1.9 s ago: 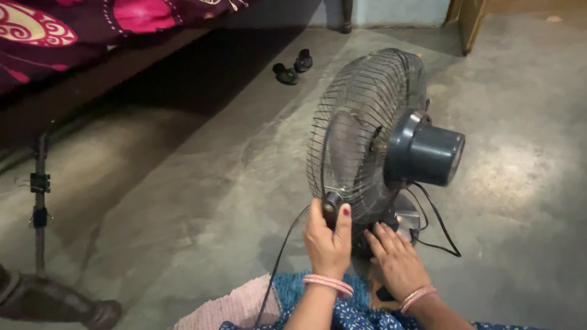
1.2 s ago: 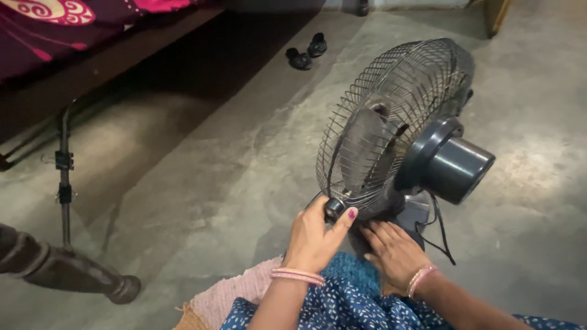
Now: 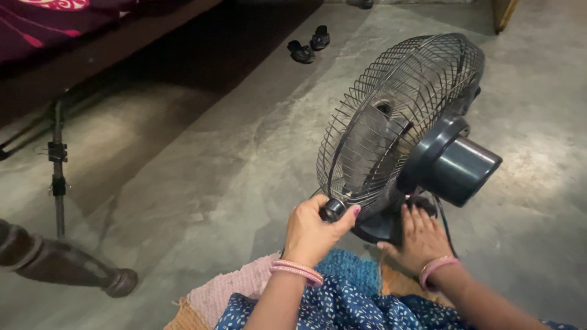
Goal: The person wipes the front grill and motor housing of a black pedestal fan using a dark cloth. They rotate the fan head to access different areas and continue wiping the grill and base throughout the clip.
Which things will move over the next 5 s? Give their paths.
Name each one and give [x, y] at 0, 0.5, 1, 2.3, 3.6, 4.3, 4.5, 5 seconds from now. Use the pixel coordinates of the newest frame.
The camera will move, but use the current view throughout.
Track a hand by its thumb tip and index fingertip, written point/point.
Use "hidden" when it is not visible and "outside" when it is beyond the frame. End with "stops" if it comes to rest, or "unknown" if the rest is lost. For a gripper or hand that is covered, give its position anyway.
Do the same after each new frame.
dark cloth: [419, 213] [401, 227] [402, 227] [422, 217] [407, 233] [404, 245] [406, 245] [401, 233]
left hand: [357, 212]/[338, 217] [356, 214]/[339, 216] [358, 215]/[340, 216] [357, 209]/[338, 210] [360, 207]/[339, 203] [359, 210]/[337, 204] stops
right hand: [380, 245]/[408, 205] [372, 256]/[394, 211] [378, 256]/[391, 209] [378, 227]/[409, 190] [381, 265]/[395, 221] [357, 264]/[372, 223] [357, 264]/[370, 222] [360, 253]/[375, 213]

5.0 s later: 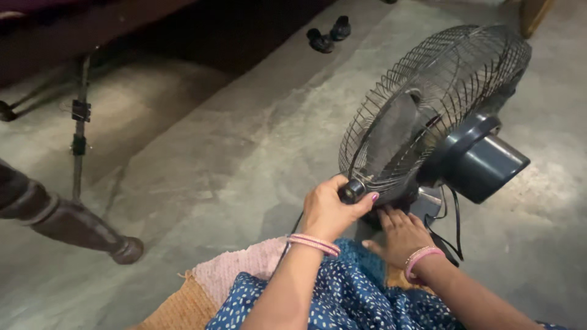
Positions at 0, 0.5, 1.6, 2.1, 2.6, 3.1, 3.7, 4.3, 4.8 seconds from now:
dark cloth: [411, 231] [413, 236] [411, 221] [417, 222] [419, 220] [431, 212] [437, 252] [439, 255] [428, 212]
right hand: [368, 247]/[385, 209] [363, 252]/[379, 214] [381, 250]/[400, 212] [387, 241]/[403, 207] [386, 235]/[410, 210] [394, 223]/[424, 197] [398, 204]/[420, 190] [404, 206]/[433, 188] [386, 228]/[419, 197]

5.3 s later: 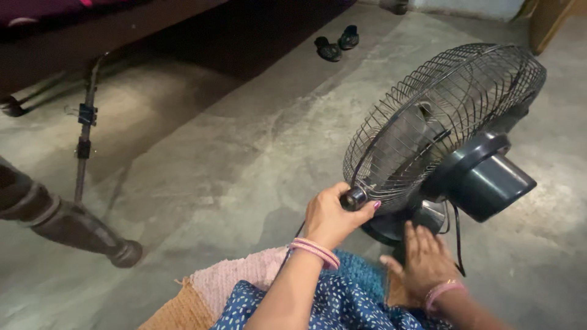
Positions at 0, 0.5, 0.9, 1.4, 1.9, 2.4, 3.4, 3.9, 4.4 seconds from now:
dark cloth: [422, 234] [439, 227] [418, 259] [420, 259] [415, 250] [444, 237] [438, 245] [429, 272] [447, 268]
right hand: [384, 257]/[413, 218] [391, 241]/[425, 211] [369, 264]/[381, 230] [365, 255]/[374, 220] [382, 284]/[387, 242] [411, 239]/[441, 215] [417, 247]/[434, 224] [369, 272]/[369, 236] [407, 274]/[400, 258]

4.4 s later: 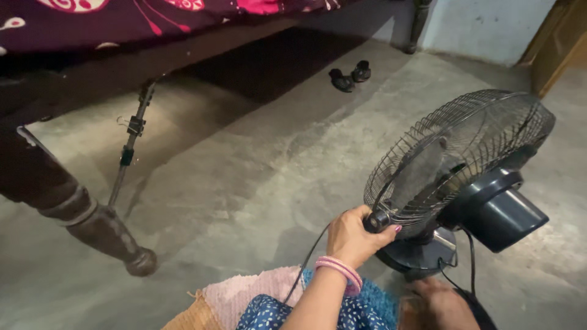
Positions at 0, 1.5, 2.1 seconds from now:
dark cloth: [454, 295] [472, 232] [474, 227]
left hand: [398, 230]/[376, 225] [393, 225]/[371, 212] [391, 225]/[371, 210]
right hand: [414, 299]/[408, 282] [464, 222]/[475, 185] [464, 222]/[479, 181]

